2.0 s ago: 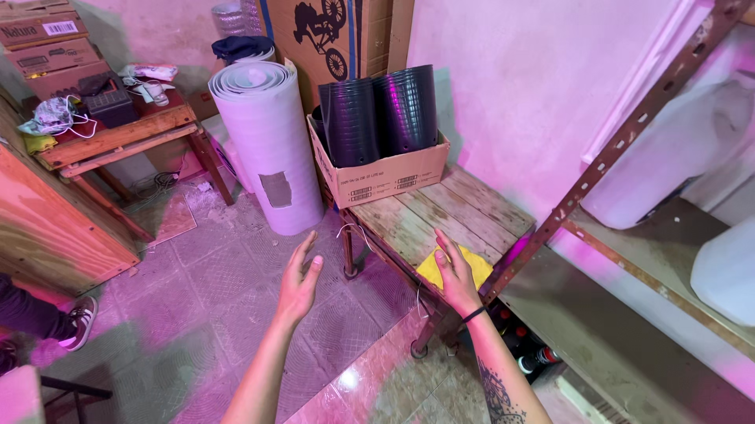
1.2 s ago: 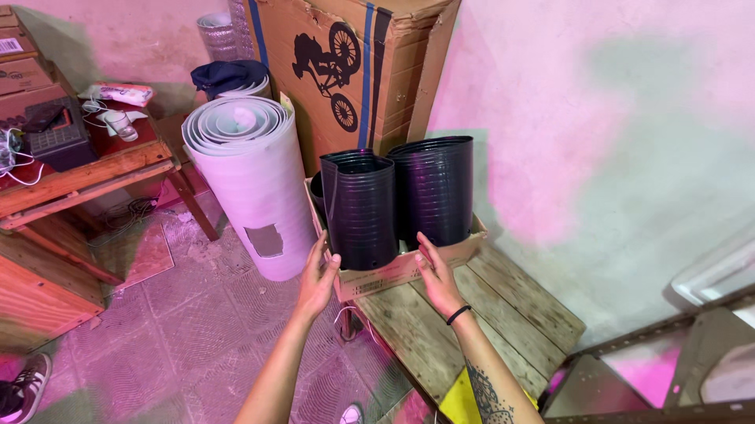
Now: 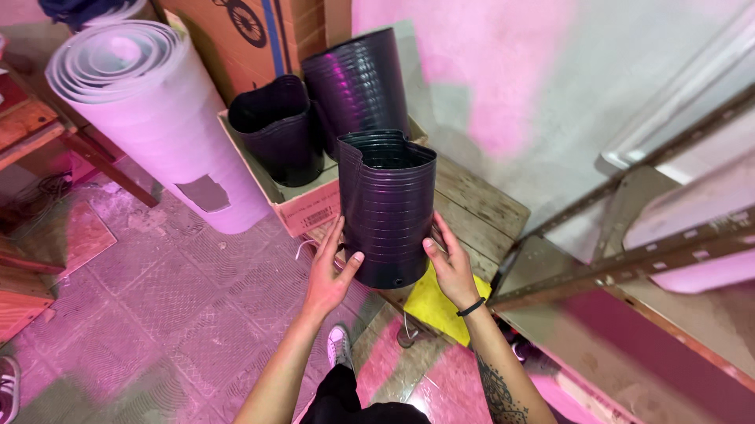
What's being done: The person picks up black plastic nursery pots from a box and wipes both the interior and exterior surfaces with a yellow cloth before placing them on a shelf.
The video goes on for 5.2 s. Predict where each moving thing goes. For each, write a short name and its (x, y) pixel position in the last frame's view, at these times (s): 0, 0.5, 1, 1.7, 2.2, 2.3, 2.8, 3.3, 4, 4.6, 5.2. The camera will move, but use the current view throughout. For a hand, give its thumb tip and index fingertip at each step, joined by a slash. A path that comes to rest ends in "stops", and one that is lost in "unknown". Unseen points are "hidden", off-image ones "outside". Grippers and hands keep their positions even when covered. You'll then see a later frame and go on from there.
black plastic nursery pot: (387, 210) (431, 270) (425, 251) (411, 252) (388, 241) (385, 246) (376, 248) (374, 251) (438, 251) (415, 254) (404, 251)
yellow cloth: (439, 306) (439, 306) (464, 291) (464, 299) (407, 279) (408, 262) (408, 253) (405, 282) (448, 302) (439, 279) (428, 280)
left hand: (361, 255)/(344, 216) (395, 289)/(391, 269) (437, 311)/(435, 275) (417, 316)/(411, 270) (398, 296)/(382, 258) (394, 295)/(378, 256) (377, 292)/(361, 255) (366, 294)/(349, 259) (437, 309)/(436, 269) (411, 315)/(405, 267) (387, 311)/(378, 269)
right hand: (427, 241)/(435, 212) (449, 308)/(459, 284) (462, 288)/(463, 276) (482, 302)/(477, 290) (394, 292)/(394, 266) (395, 268)/(397, 245) (396, 254)/(403, 238) (399, 287)/(409, 262) (422, 327)/(420, 296) (424, 286)/(425, 265) (427, 283)/(434, 258)

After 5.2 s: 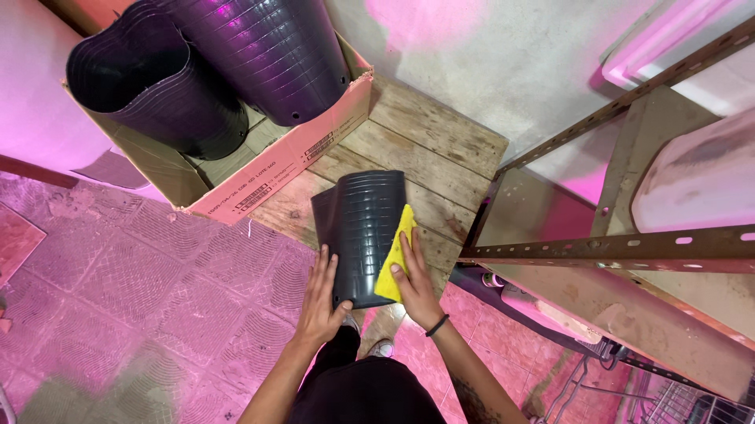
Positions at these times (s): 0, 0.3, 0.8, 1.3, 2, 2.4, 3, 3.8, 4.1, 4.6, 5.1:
black plastic nursery pot: (362, 237) (414, 238) (406, 225) (378, 224) (353, 230) (348, 232) (403, 224) (370, 226) (366, 216) (349, 228) (348, 253)
yellow cloth: (398, 253) (434, 266) (415, 274) (400, 266) (386, 234) (387, 253) (422, 265) (403, 220) (388, 265) (375, 254) (392, 267)
left hand: (354, 306)/(338, 254) (389, 308)/(381, 251) (407, 310)/(395, 244) (370, 291)/(358, 235) (336, 280)/(322, 237) (328, 286)/(316, 246) (413, 292)/(403, 237) (374, 291)/(360, 233) (364, 289)/(348, 238) (341, 290)/(323, 245) (337, 317)/(313, 273)
right hand: (395, 264)/(401, 231) (419, 285)/(427, 251) (391, 315)/(386, 286) (378, 298)/(377, 264) (374, 248)/(378, 217) (387, 267)/(392, 232) (406, 293)/(410, 260) (391, 230)/(397, 204) (373, 289)/(368, 261) (365, 273)/(364, 239) (389, 242)/(385, 228)

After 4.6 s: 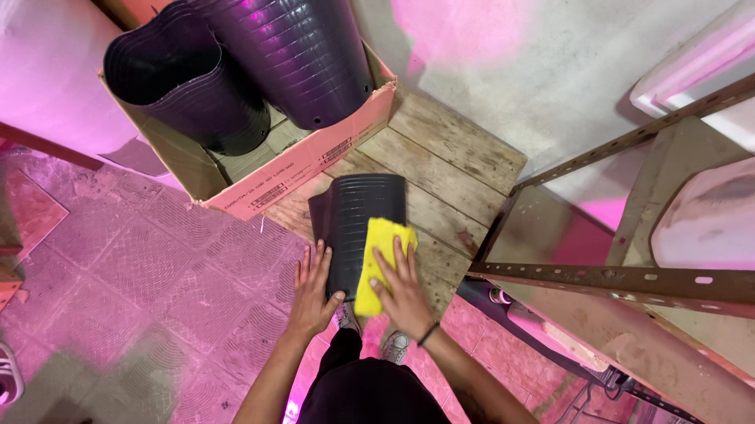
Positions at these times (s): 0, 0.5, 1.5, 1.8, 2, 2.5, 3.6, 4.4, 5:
black plastic nursery pot: (360, 234) (356, 259) (474, 399) outside (582, 412) (583, 320) (583, 300) stops
yellow cloth: (383, 263) (400, 277) outside outside outside (555, 355) (512, 396) (416, 287) (392, 91)
left hand: (347, 295)/(333, 249) (340, 321)/(320, 276) (410, 413)/(412, 372) outside/(484, 395) (510, 413)/(518, 370) (521, 332)/(526, 297) (417, 406)/(412, 355) (237, 376)/(234, 300) (277, 137)/(253, 105)
right hand: (372, 280)/(373, 246) (398, 251)/(395, 236) (493, 416)/(502, 385) outside outside/(589, 406) (576, 343)/(585, 325) (532, 408)/(528, 379) (435, 288)/(437, 255) (405, 65)/(406, 45)

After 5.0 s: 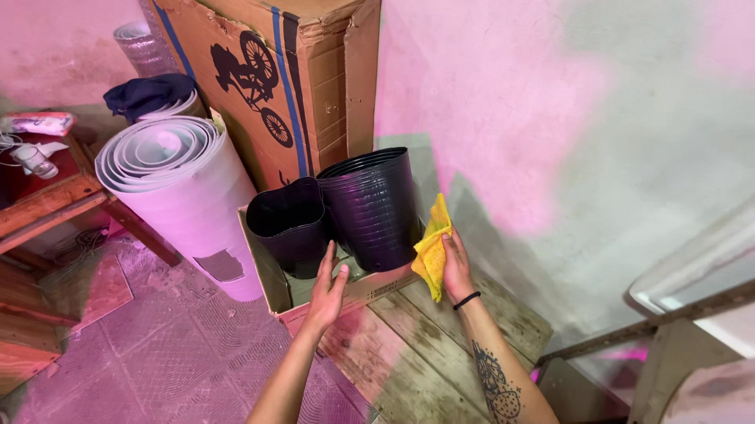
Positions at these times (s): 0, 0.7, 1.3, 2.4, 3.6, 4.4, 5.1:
black plastic nursery pot: (369, 210) (374, 214) (423, 318) (434, 392) (409, 384) (435, 378) (405, 378)
yellow cloth: (433, 247) (416, 237) (459, 361) outside (445, 411) (450, 421) (440, 382)
left hand: (343, 266)/(332, 241) (365, 249)/(337, 221) (392, 354)/(375, 308) outside/(436, 405) outside/(387, 392) outside/(428, 393) outside/(379, 380)
right hand: (444, 232)/(447, 219) (420, 225)/(427, 208) (464, 363)/(482, 331) outside outside/(447, 389) outside/(428, 414) (428, 391)/(433, 363)

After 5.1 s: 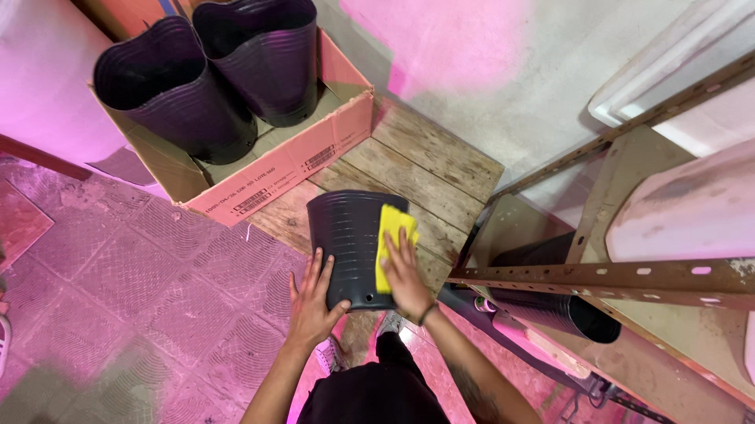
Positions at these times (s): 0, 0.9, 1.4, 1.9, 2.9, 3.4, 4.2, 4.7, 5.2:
black plastic nursery pot: (359, 249) (395, 246) (370, 246) (353, 248) (380, 253) (393, 241) (362, 246) (345, 246) (358, 239)
yellow cloth: (394, 245) (418, 279) (404, 228) (392, 219) (409, 279) (413, 281) (402, 230) (388, 225) (398, 270)
left hand: (351, 304)/(332, 256) (374, 300)/(364, 259) (388, 304)/(372, 251) (367, 308)/(349, 252) (349, 319)/(343, 267) (406, 323)/(400, 263) (369, 306)/(349, 248) (333, 296)/(317, 251) (332, 307)/(321, 258)
right hand: (382, 256)/(386, 229) (407, 299)/(411, 269) (390, 240)/(392, 215) (376, 230)/(380, 207) (397, 301)/(414, 263) (391, 312)/(401, 277) (382, 244)/(387, 219) (369, 235)/(375, 214) (389, 289)/(404, 251)

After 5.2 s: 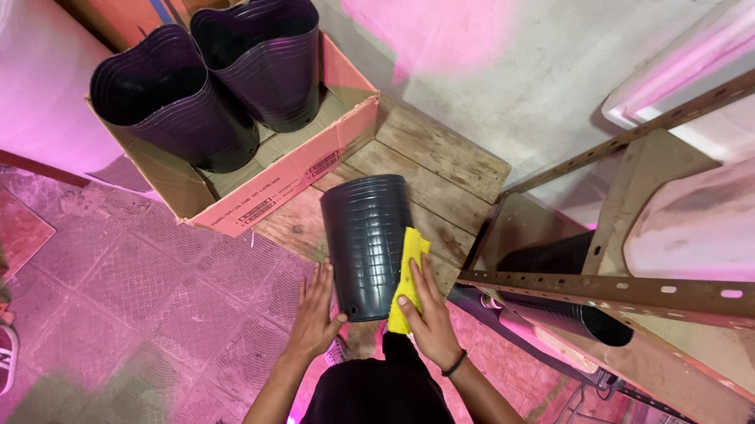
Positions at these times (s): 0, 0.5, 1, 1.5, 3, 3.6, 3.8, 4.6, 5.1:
black plastic nursery pot: (367, 246) (403, 240) (390, 242) (373, 245) (339, 269) (413, 316) (464, 369) outside (622, 350)
yellow cloth: (409, 277) (431, 277) (424, 225) (410, 224) (390, 308) (435, 386) outside outside (606, 402)
left hand: (344, 317)/(329, 265) (410, 305)/(406, 267) (407, 304)/(390, 256) (376, 298)/(359, 255) (302, 322)/(292, 287) (353, 377)/(349, 340) outside/(401, 386) outside/(575, 417) (572, 368)/(574, 335)
right hand: (401, 297)/(414, 257) (412, 303)/(422, 270) (415, 239)/(420, 212) (397, 237)/(401, 211) (383, 275)/(386, 249) (453, 344)/(454, 312) (502, 402)/(506, 368) outside (633, 396)/(640, 378)

